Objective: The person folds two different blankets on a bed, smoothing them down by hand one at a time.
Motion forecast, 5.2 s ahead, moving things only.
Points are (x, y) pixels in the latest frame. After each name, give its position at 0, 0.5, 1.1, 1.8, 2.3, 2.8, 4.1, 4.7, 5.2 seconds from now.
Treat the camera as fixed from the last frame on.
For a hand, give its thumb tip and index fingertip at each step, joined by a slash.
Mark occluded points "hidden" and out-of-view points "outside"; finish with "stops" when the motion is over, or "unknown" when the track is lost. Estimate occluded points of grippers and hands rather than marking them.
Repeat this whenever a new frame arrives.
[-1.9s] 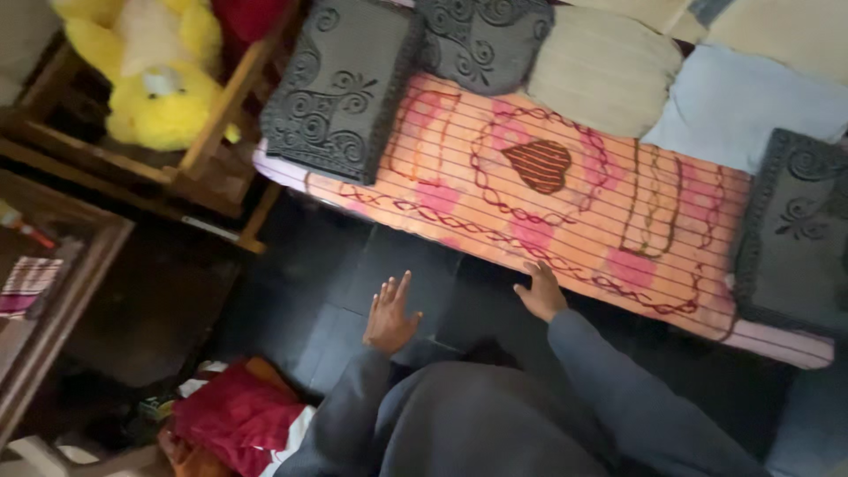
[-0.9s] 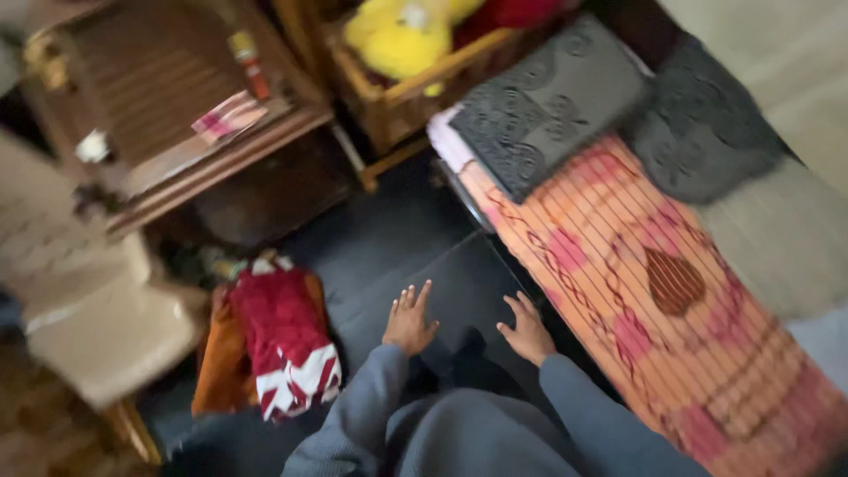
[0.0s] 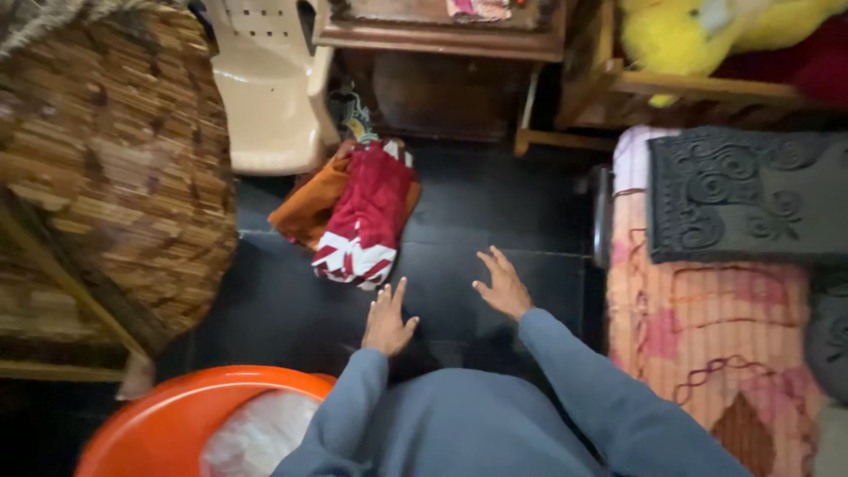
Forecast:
red and white blanket: (367, 215) (367, 215) (368, 230) (410, 250) (460, 283) (574, 328) (816, 476) outside outside
left hand: (416, 320)/(401, 277) (347, 283)/(333, 254) (339, 280)/(314, 269) (380, 274)/(377, 259) (460, 309)/(469, 282) (533, 322)/(557, 292) (819, 453)/outside outside outside
right hand: (475, 285)/(481, 252) (371, 285)/(378, 259) (350, 275)/(386, 252) (417, 264)/(414, 266) (478, 296)/(486, 278) (624, 369)/(620, 354) outside outside outside

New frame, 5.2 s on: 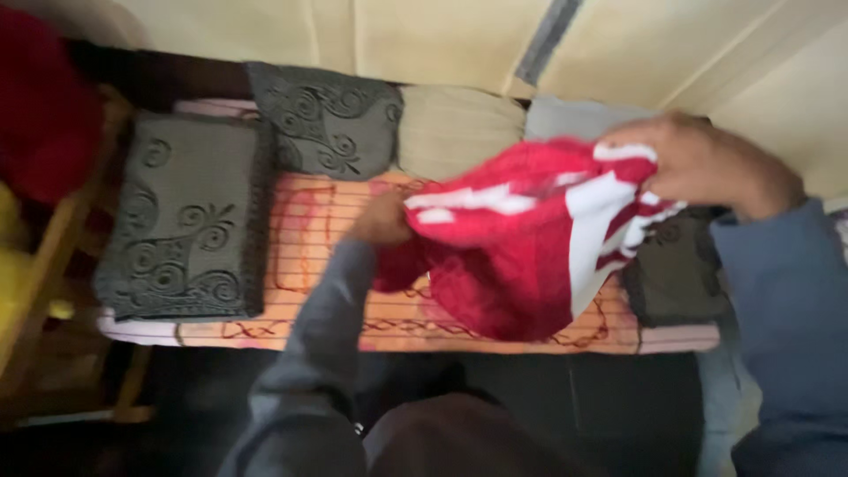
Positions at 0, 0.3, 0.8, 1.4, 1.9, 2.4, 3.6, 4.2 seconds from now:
red and white blanket: (523, 232) (504, 159) (480, 272) (508, 225) (496, 214) (497, 197) (472, 254) (462, 257)
left hand: (430, 220)/(442, 193) (394, 151)/(410, 121) (391, 292)/(404, 274) (407, 221)/(403, 200) (430, 193)/(436, 176) (391, 161)/(398, 145) (384, 161)/(402, 139) (374, 196)/(387, 186)
right hand: (634, 184)/(598, 151) (635, 142)/(612, 108) (568, 269)/(558, 247) (618, 245)/(612, 225) (581, 239)/(571, 205) (614, 174)/(616, 146) (586, 200)/(587, 173) (563, 226)/(548, 207)

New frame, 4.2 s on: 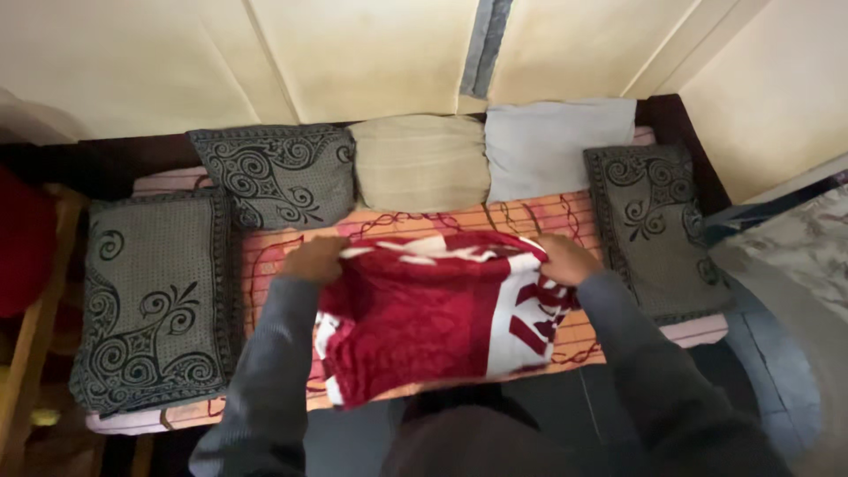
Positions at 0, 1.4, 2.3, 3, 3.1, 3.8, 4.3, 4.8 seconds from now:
red and white blanket: (437, 311) (345, 265) (364, 397) (419, 166) (434, 205) (472, 321) (472, 195) (510, 358)
left hand: (333, 261)/(347, 246) (236, 257)/(244, 235) (271, 381)/(273, 376) (371, 236)/(363, 213) (376, 267)/(379, 253) (383, 298)/(388, 287) (426, 246)/(416, 235) (474, 382)/(463, 373)
right hand: (538, 261)/(520, 242) (437, 247)/(422, 217) (451, 386)/(449, 377) (498, 226)/(493, 196) (508, 269)/(503, 239) (545, 275)/(537, 266) (543, 246)/(544, 224) (584, 381)/(566, 366)

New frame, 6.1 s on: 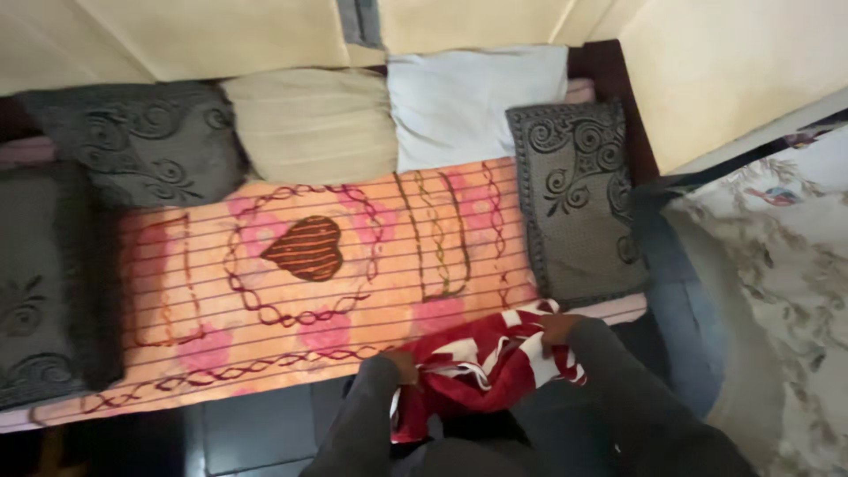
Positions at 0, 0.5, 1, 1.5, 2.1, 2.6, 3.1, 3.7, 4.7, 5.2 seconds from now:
red and white blanket: (480, 368) (439, 213) (394, 296) (378, 249) (387, 323) (405, 260) (469, 293) (583, 293) (660, 190) (634, 182)
left hand: (419, 388)/(408, 374) (341, 259)/(336, 234) (266, 258)/(263, 226) (223, 214)/(237, 176) (268, 273)/(281, 241) (274, 296)/(277, 263) (362, 311)/(364, 277) (500, 307)/(494, 271) (772, 317)/(752, 282) (646, 292)/(636, 289)
right hand: (547, 353)/(544, 331) (530, 240)/(539, 205) (481, 258)/(481, 236) (492, 193)/(482, 166) (481, 266)/(468, 237) (506, 283)/(508, 253) (587, 320)/(585, 291) (744, 314)/(744, 274) (805, 93)/(786, 75) (733, 235)/(736, 222)

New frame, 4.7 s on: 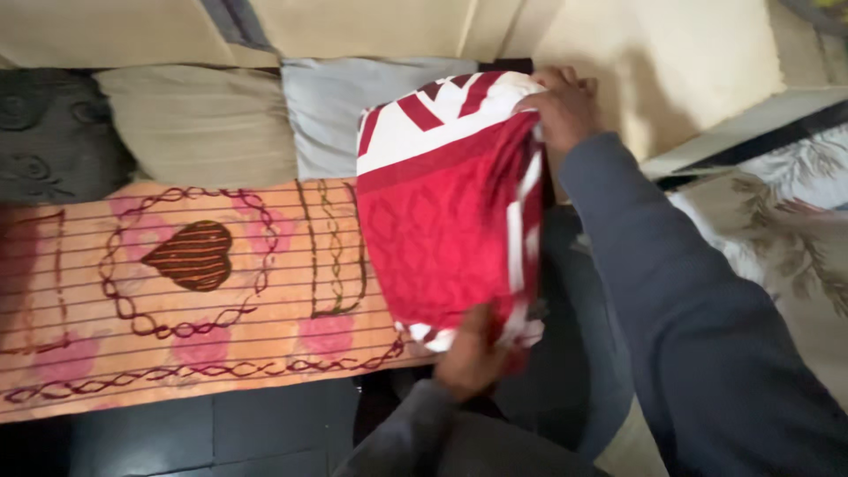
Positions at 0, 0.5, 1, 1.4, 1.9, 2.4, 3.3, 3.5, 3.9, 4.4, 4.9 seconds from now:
red and white blanket: (450, 219) (485, 213) (491, 220) (505, 214) (489, 241) (488, 244) (490, 254) stops
left hand: (511, 349)/(502, 313) (464, 323)/(462, 319) (461, 287)/(448, 286) (449, 257)/(449, 249) (442, 310)/(428, 301) (449, 314)/(435, 284) (481, 214)/(477, 173) (486, 190)/(479, 160) (481, 190)/(475, 151) (518, 308)/(520, 283) (466, 316)/(449, 297)
right hand: (541, 127)/(519, 110) (559, 265)/(567, 252) (552, 263)/(571, 253) (567, 259)/(590, 240) (561, 280)/(588, 280) (569, 273)/(577, 285) (523, 158)/(533, 156) (521, 164)/(531, 161) (496, 161)/(506, 143) (552, 247)/(561, 235) (573, 294)/(587, 288)

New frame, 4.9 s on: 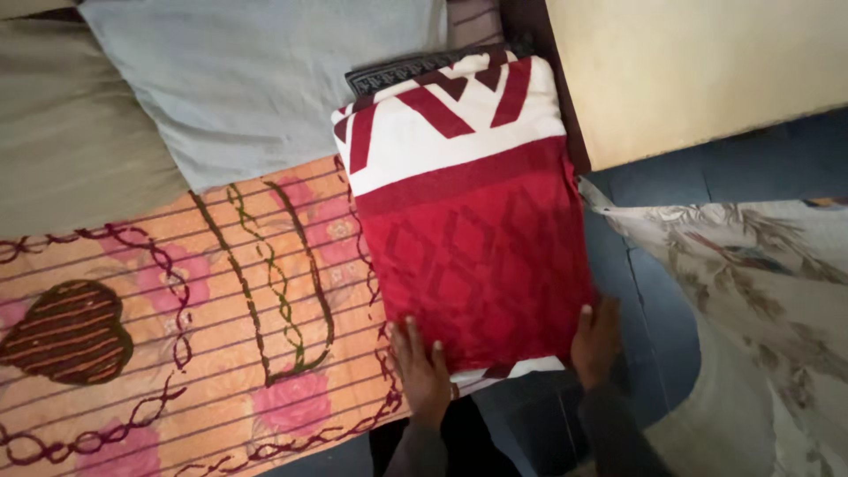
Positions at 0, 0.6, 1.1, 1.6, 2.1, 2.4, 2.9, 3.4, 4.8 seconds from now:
left hand: (440, 346)/(417, 319) (439, 411)/(424, 365) outside outside outside outside outside outside outside
right hand: (583, 303)/(599, 290) (513, 351)/(525, 316) outside outside outside outside outside outside outside

